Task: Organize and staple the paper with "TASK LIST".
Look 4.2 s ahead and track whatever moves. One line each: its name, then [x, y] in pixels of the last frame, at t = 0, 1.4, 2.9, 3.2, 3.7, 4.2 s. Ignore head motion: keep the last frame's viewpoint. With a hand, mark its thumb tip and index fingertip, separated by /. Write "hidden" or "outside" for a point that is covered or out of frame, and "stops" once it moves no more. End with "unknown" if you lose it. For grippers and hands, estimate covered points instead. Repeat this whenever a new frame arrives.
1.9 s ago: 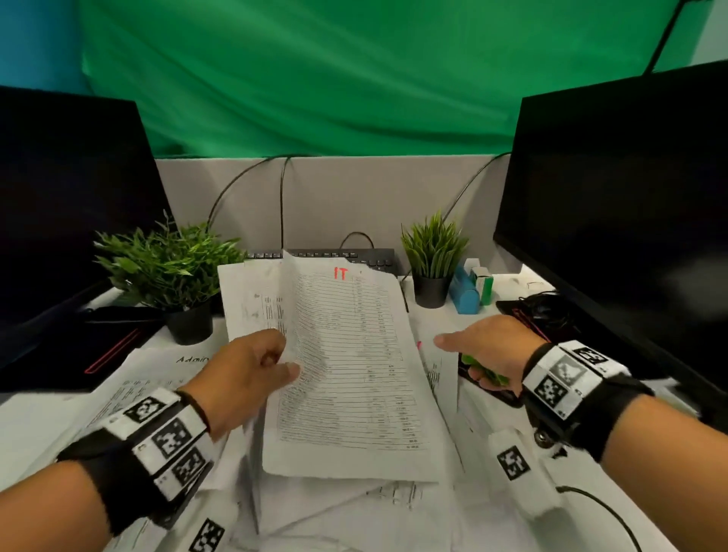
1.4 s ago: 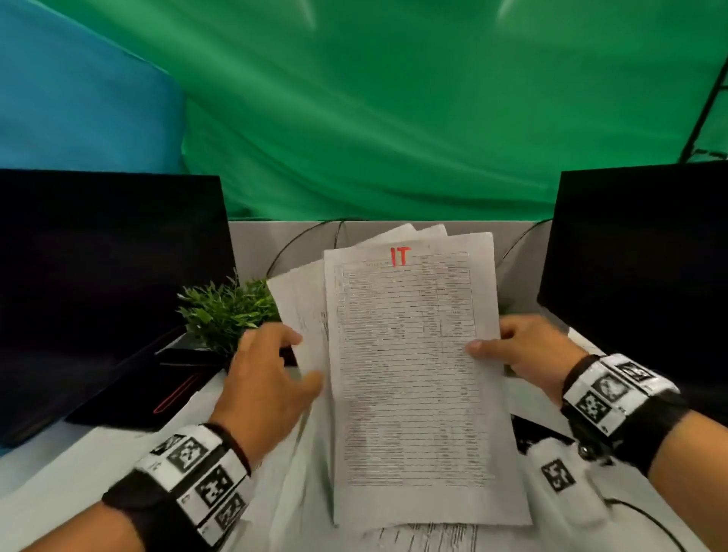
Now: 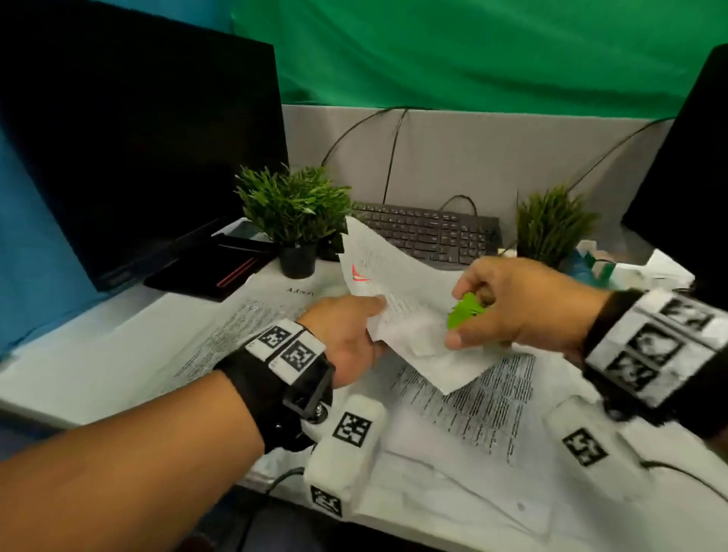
stack of printed sheets marked IT: [419, 313] [444, 307] [458, 263] [478, 277] [468, 223] hidden
green staple remover: [466, 311] [440, 331] [548, 391] stops
left hand: [383, 301]/[390, 288] [410, 323]/[425, 318] [416, 260]/[428, 197] [434, 279]/[446, 277] [393, 195]/[397, 197] unknown
right hand: [441, 350]/[450, 303] [415, 343]/[427, 322] [456, 283]/[461, 289] [439, 284]/[451, 294] [517, 241]/[529, 174] unknown

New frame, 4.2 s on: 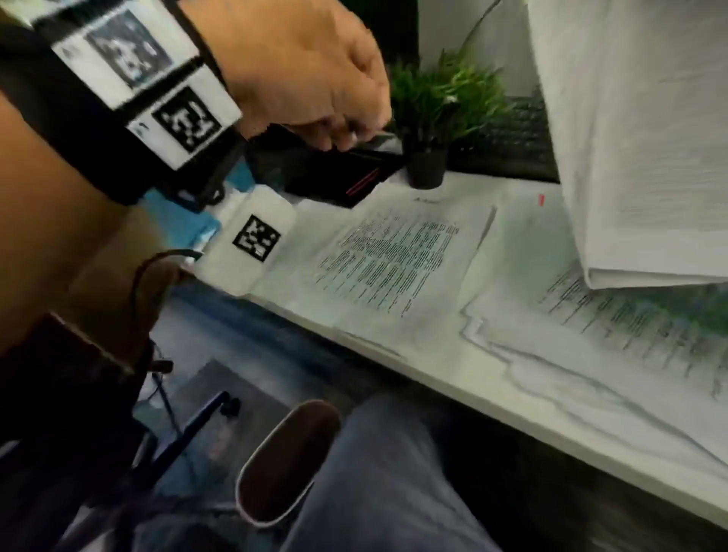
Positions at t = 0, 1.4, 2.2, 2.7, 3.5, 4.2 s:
stack of printed sheets marked IT: hidden hidden outside outside outside [715, 44]

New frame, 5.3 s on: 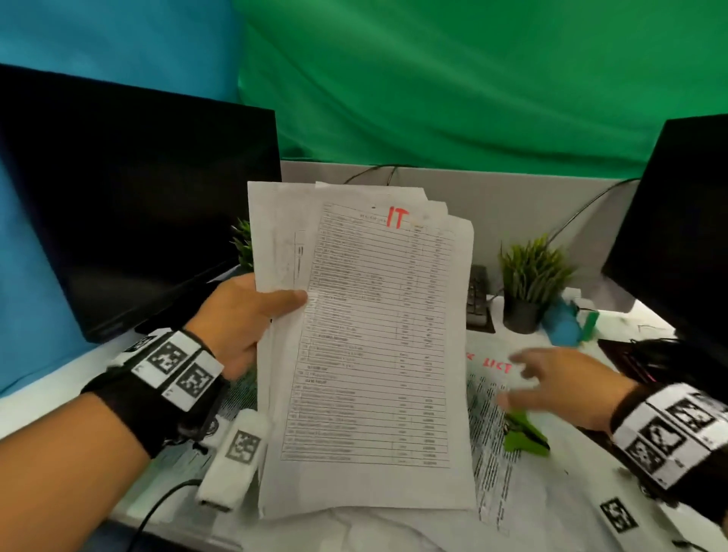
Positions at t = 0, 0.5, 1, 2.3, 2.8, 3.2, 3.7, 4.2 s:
stack of printed sheets marked IT: [370, 347] [411, 270] [405, 318] [394, 290] [432, 383] [459, 449] [441, 425] [446, 424]
green staple remover: [524, 434] [524, 434] [524, 434] [524, 434] [479, 409] [440, 388] [388, 360] [385, 360]
left hand: [302, 298]/[311, 277] [294, 292]/[309, 282] [327, 279]/[340, 271] [421, 208]/[408, 213] unknown
right hand: [488, 398]/[499, 362] [545, 225]/[528, 233] [486, 249]/[483, 250] [523, 245]/[532, 207] unknown

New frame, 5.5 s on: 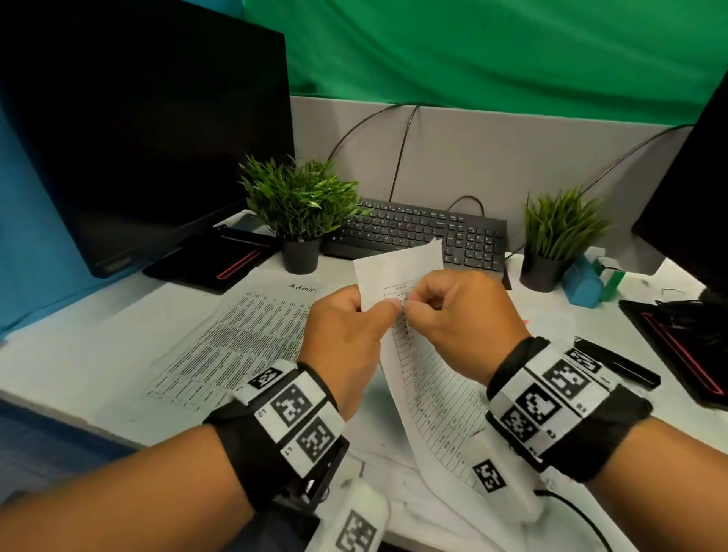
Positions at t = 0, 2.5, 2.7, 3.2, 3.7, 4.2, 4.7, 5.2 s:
stack of printed sheets marked IT: [444, 381] [454, 400] [454, 400] [434, 407] [406, 319] [342, 198] [481, 214] [488, 289]
green staple remover: hidden hidden [507, 401] [504, 400] [595, 328] [555, 400] stops

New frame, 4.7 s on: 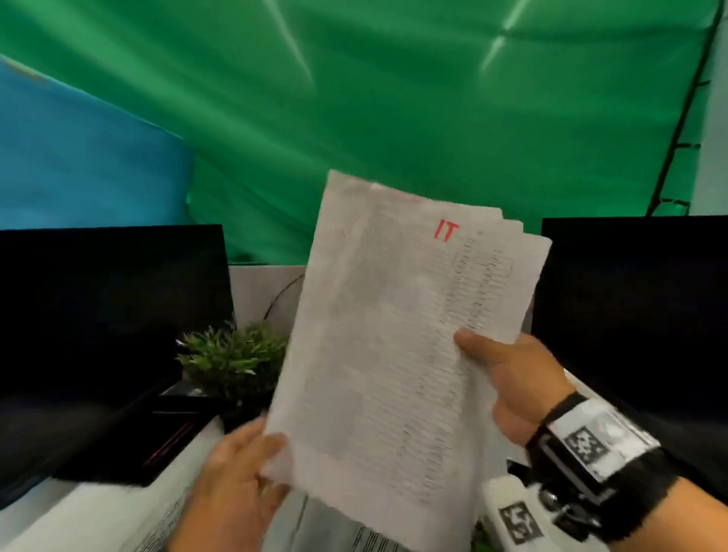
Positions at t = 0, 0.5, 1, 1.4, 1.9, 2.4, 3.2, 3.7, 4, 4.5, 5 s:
stack of printed sheets marked IT: [398, 359] [420, 428] [411, 444] [408, 449] [386, 383] [384, 361] [336, 314] [368, 360] [384, 428] [412, 434] [419, 411]
left hand: [288, 428]/[283, 422] [294, 394]/[320, 388] [310, 395]/[328, 393] [302, 401]/[328, 411] [306, 365]/[310, 353] [288, 382]/[298, 375] [286, 387]/[270, 363] [285, 407]/[296, 377] [319, 446]/[312, 408] [316, 435]/[315, 412] [298, 401]/[307, 394]
right hand: [454, 337]/[453, 321] [482, 368]/[474, 366] [466, 385]/[455, 389] [462, 391]/[448, 383] [436, 361]/[440, 338] [417, 408]/[417, 381] [444, 432]/[443, 413] [472, 376]/[466, 348] [487, 415]/[482, 391] [480, 415]/[476, 391] [480, 397]/[484, 376]

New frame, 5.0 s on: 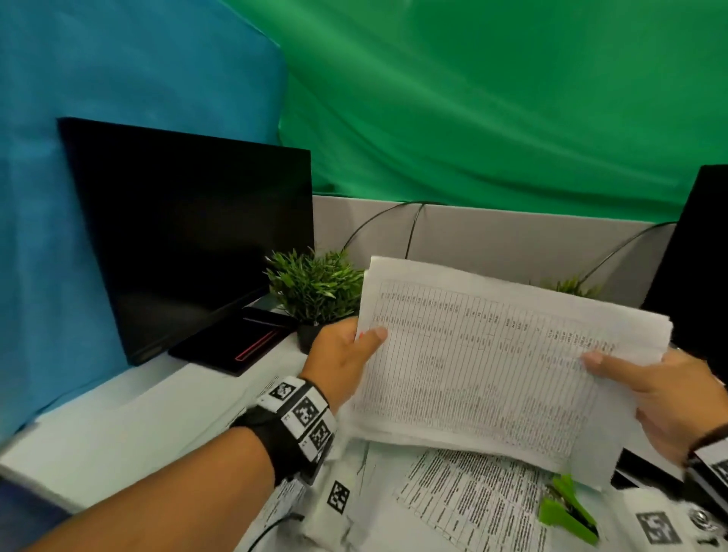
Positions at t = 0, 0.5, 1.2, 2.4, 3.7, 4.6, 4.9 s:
stack of printed sheets marked IT: [495, 364] [532, 301] [513, 357] [493, 328] [464, 343] [452, 364] [481, 384]
black stapler: [646, 475] [646, 475] hidden hidden hidden [717, 297] outside
left hand: [378, 327]/[387, 323] [411, 185]/[399, 164] [396, 288]/[420, 291] [412, 287]/[448, 272] [422, 329]/[418, 311] [422, 324]/[431, 314] [442, 334]/[455, 330]
right hand: [586, 358]/[589, 339] [562, 242]/[559, 228] [604, 309]/[580, 313] [567, 294]/[576, 303] [522, 351]/[518, 326] [690, 261]/[694, 267] outside

